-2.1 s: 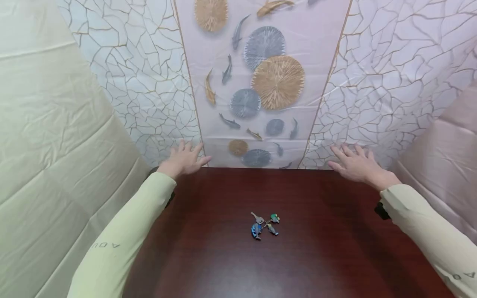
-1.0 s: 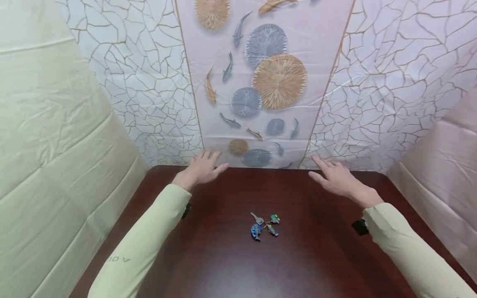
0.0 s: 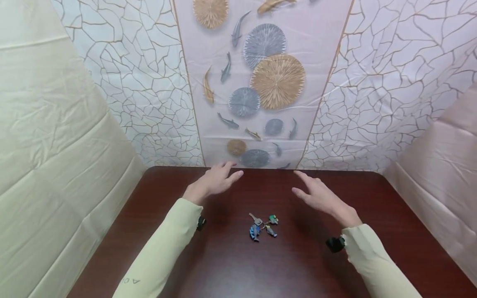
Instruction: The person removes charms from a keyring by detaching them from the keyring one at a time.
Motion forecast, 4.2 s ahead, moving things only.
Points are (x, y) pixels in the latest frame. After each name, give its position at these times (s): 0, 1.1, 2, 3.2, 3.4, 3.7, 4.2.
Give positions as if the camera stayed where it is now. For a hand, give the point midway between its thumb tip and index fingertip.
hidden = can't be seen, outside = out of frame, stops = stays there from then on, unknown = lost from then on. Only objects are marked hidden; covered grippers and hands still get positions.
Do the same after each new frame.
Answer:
left hand: (243, 167) (258, 188) (267, 222) (266, 229) (267, 225) (269, 217) (268, 212)
right hand: (297, 179) (279, 208) (271, 228) (274, 220) (275, 216) stops

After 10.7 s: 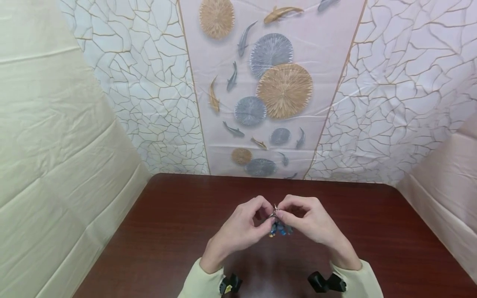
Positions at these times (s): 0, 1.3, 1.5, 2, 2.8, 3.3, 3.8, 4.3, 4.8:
left hand: (276, 218) (282, 216) (282, 216) (282, 215) (279, 214) (275, 208) (276, 207) (276, 209) (273, 214)

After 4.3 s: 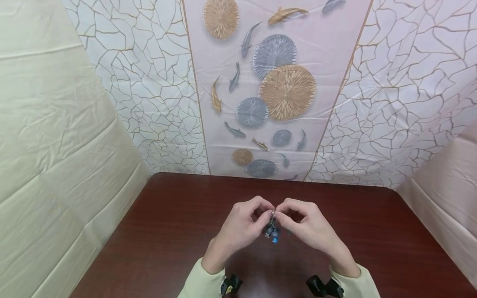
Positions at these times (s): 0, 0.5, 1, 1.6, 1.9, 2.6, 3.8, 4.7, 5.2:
left hand: (277, 211) (274, 216) (278, 215) (272, 214) (276, 212) (271, 216) (275, 215) (276, 216) (271, 218)
right hand: (279, 215) (277, 218) (279, 216) (277, 219) (279, 217) (277, 221) stops

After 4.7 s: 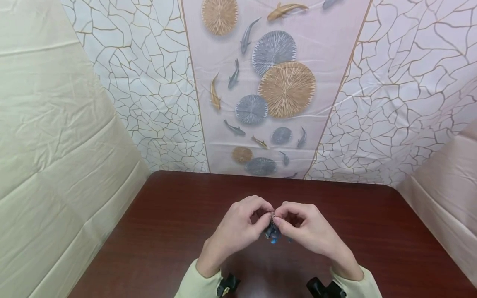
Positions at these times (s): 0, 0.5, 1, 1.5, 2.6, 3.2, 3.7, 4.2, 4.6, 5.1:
small gray animal charm: hidden hidden hidden (293, 243) (298, 223) (315, 220) (324, 217) (331, 216) stops
right hand: (278, 221) (277, 223) (279, 224) (278, 224) (292, 213) (312, 209) (322, 206) (329, 205) (333, 205) (333, 202)

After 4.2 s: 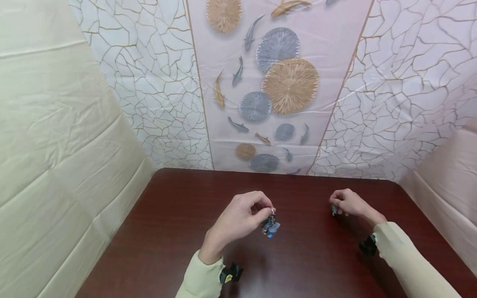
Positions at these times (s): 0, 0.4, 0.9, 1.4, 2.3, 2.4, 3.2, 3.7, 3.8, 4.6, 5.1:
right hand: (333, 201) (336, 201) (337, 197) (331, 198) (316, 199) (314, 198) (292, 213) (283, 220) (282, 221) (277, 221) (277, 222)

